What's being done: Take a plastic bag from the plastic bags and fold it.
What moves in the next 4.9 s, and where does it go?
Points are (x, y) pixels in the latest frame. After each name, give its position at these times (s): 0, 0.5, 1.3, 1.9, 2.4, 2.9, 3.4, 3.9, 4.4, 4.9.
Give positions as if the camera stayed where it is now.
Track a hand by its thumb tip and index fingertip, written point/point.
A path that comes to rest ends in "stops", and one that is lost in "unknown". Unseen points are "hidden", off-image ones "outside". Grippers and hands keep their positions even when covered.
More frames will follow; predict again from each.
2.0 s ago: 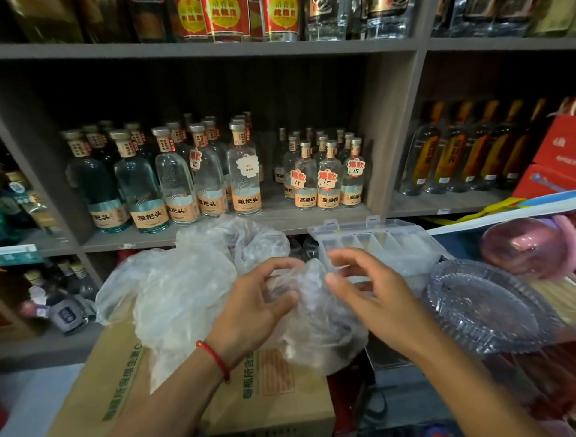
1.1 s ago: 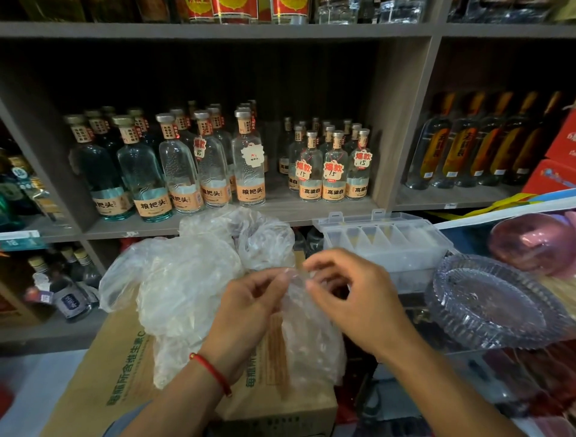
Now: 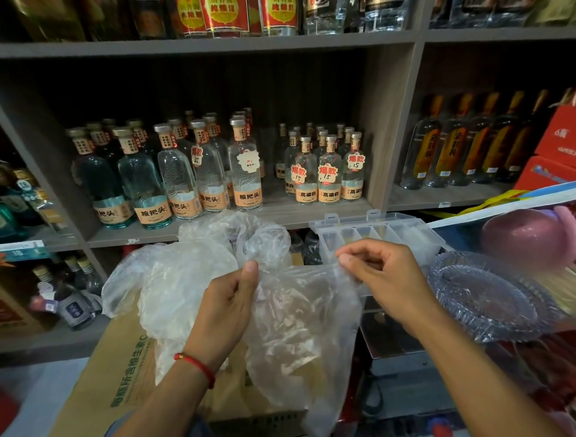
clear plastic bag: (301, 329) (299, 333) (295, 296) (262, 293) (268, 290) (267, 299) (262, 265) (276, 289) (265, 297) (273, 313)
left hand: (255, 256)/(241, 301) (271, 280)/(268, 265) (283, 248)/(287, 242) (223, 244)/(229, 246) (201, 252)/(211, 252) (219, 260)/(230, 262) (225, 275)/(216, 247) (227, 264)/(224, 260) (214, 267)/(213, 273) (213, 269)/(210, 275)
right hand: (341, 260)/(337, 255) (328, 281)/(326, 267) (335, 247)/(328, 235) (326, 268)/(322, 269) (369, 256)/(362, 252) (270, 334)/(276, 254) (300, 285)/(297, 281) (334, 255)/(312, 259) (346, 259)/(340, 253) (371, 258)/(363, 254)

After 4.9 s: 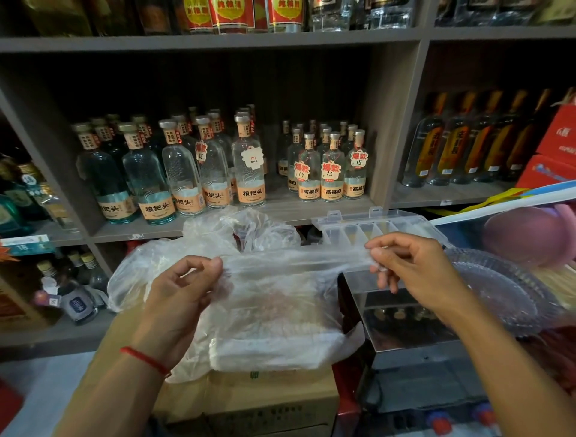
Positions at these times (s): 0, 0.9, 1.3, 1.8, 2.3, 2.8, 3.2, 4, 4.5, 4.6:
clear plastic bag: (279, 306) (278, 299) (272, 279) (296, 279) (322, 266) (335, 261) (308, 274) (298, 280) (292, 299) (291, 300)
left hand: (221, 263)/(218, 269) (208, 256)/(212, 253) (199, 228)/(204, 236) (293, 208)/(289, 212) (281, 238)/(288, 244) (287, 278)/(278, 249) (258, 266)/(250, 234) (249, 266)/(252, 271) (234, 259)/(239, 254) (240, 261)/(256, 276)
right hand: (375, 253)/(368, 250) (384, 252)/(379, 254) (382, 241)/(375, 245) (315, 232)/(299, 217) (357, 210)/(346, 222) (387, 212)/(371, 233) (349, 257)/(355, 216) (347, 260)/(343, 258) (328, 255)/(331, 274) (325, 254)/(334, 276)

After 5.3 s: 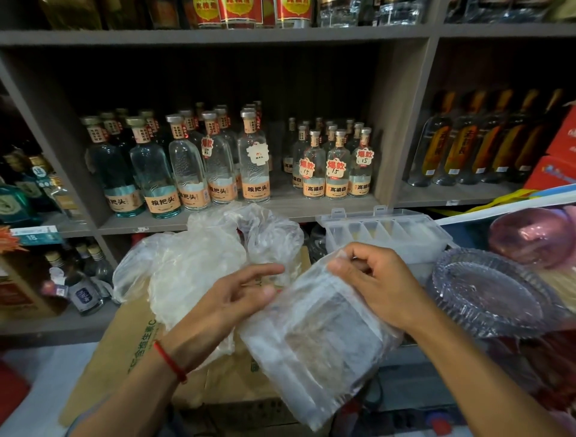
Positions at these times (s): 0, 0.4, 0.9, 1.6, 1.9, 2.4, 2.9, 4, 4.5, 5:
clear plastic bag: (317, 338) (312, 312) (293, 294) (299, 304) (308, 325) (316, 313) (306, 322) (297, 297) (298, 306) (301, 293)
left hand: (277, 289)/(285, 269) (276, 291)/(277, 259) (256, 275)/(258, 256) (264, 285)/(267, 286) (281, 291)/(281, 296) (281, 302)/(281, 294) (273, 288)/(275, 287) (277, 305)/(277, 301) (263, 300)/(277, 293) (278, 294)/(294, 289)
right hand: (330, 258)/(334, 273) (361, 236)/(338, 250) (326, 273)/(322, 263) (325, 270)/(324, 256) (297, 295)/(300, 294) (316, 285)/(313, 271) (312, 271)/(308, 269) (297, 297)/(296, 289) (315, 262)/(293, 268) (292, 294)/(297, 269)

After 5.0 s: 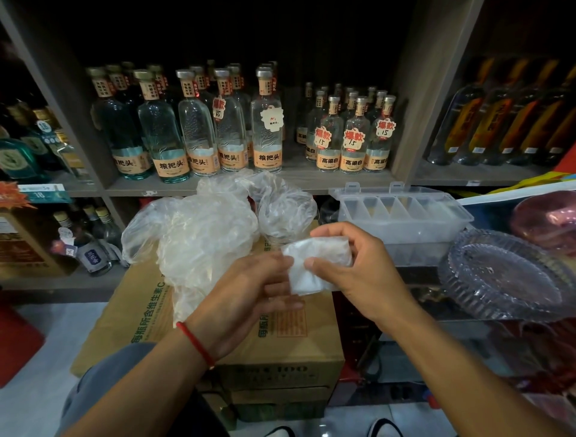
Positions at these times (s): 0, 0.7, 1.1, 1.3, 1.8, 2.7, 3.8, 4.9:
clear plastic bag: (315, 263) (307, 265) (308, 269) (305, 266) (304, 270) (306, 267) (320, 275) (334, 255)
left hand: (292, 263)/(308, 259) (284, 237)/(289, 256) (286, 243)/(294, 260) (276, 237)/(284, 255) (281, 242)/(288, 258) (280, 251)/(289, 264) (295, 245)/(325, 257) (309, 240)/(325, 252)
right hand: (306, 263)/(312, 238) (304, 241)/(310, 235) (304, 243)/(310, 250) (323, 237)/(315, 245) (310, 237)/(308, 254) (312, 237)/(307, 239) (316, 250)/(315, 238) (343, 223)/(336, 253)

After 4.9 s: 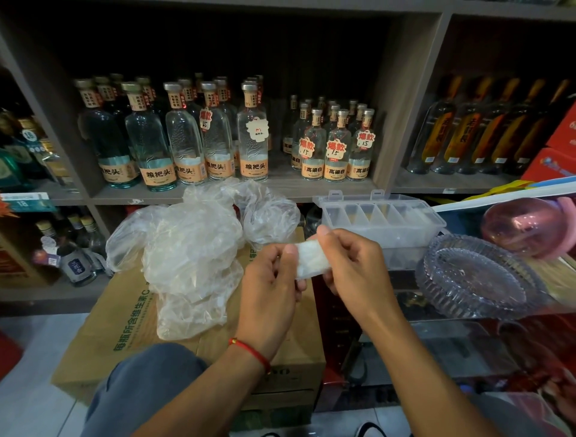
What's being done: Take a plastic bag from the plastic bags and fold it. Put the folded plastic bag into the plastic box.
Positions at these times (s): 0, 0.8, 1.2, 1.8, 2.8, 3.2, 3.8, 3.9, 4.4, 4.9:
clear plastic bag: (311, 259) (347, 252) (368, 258) (422, 216) (400, 213) (398, 216) stops
clear plastic bag: (271, 220) (271, 220) (271, 220) (271, 220) hidden hidden (273, 223) (267, 221) (288, 225) (297, 243)
left hand: (289, 245)/(304, 256) (331, 235)/(340, 249) (350, 238)/(359, 253) (400, 211)/(398, 215) (397, 199)/(403, 202) (376, 195)/(408, 198) (207, 227)/(233, 214) (196, 244)/(220, 230) (292, 214)/(282, 181) (265, 211)/(267, 207)
right hand: (320, 229)/(314, 257) (351, 235)/(346, 252) (379, 251)/(375, 267) (437, 224)/(434, 228) (407, 214)/(412, 212) (434, 215)/(425, 214) (292, 232)/(291, 216) (281, 227)/(288, 199) (308, 200)/(302, 197) (338, 207)/(332, 195)

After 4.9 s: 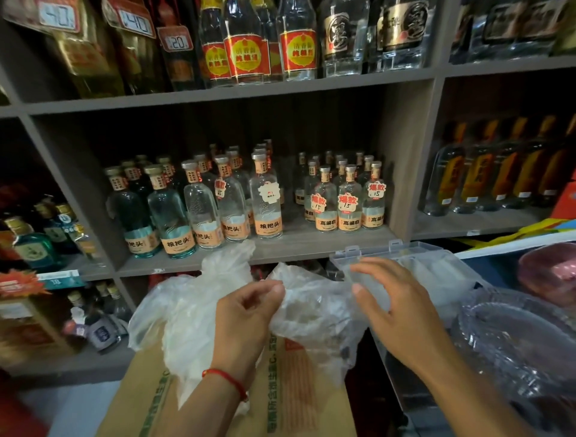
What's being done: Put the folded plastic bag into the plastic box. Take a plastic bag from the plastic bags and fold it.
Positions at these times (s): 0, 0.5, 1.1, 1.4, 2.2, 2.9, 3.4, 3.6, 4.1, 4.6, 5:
clear plastic bag: (317, 315) (312, 337) (305, 388) (309, 394) (282, 363) (291, 360) (289, 354) (288, 351) (299, 355) (297, 344) (324, 372)
left hand: (281, 288)/(283, 285) (271, 297)/(263, 324) (299, 335)/(296, 335) (289, 342)/(285, 346) (260, 310)/(261, 314) (239, 303)/(249, 310) (228, 301)/(239, 304) (226, 298)/(236, 301) (234, 296)/(246, 306) (249, 313)/(253, 320) (303, 403)/(317, 358)
right hand: (355, 281)/(349, 266) (338, 308)/(330, 305) (342, 345)/(346, 347) (355, 330)/(350, 327) (335, 357)/(336, 307) (384, 338)/(376, 332) (386, 337)/(380, 330) (398, 336)/(393, 324) (420, 319)/(411, 316) (298, 403)/(288, 345) (311, 349)/(305, 324)

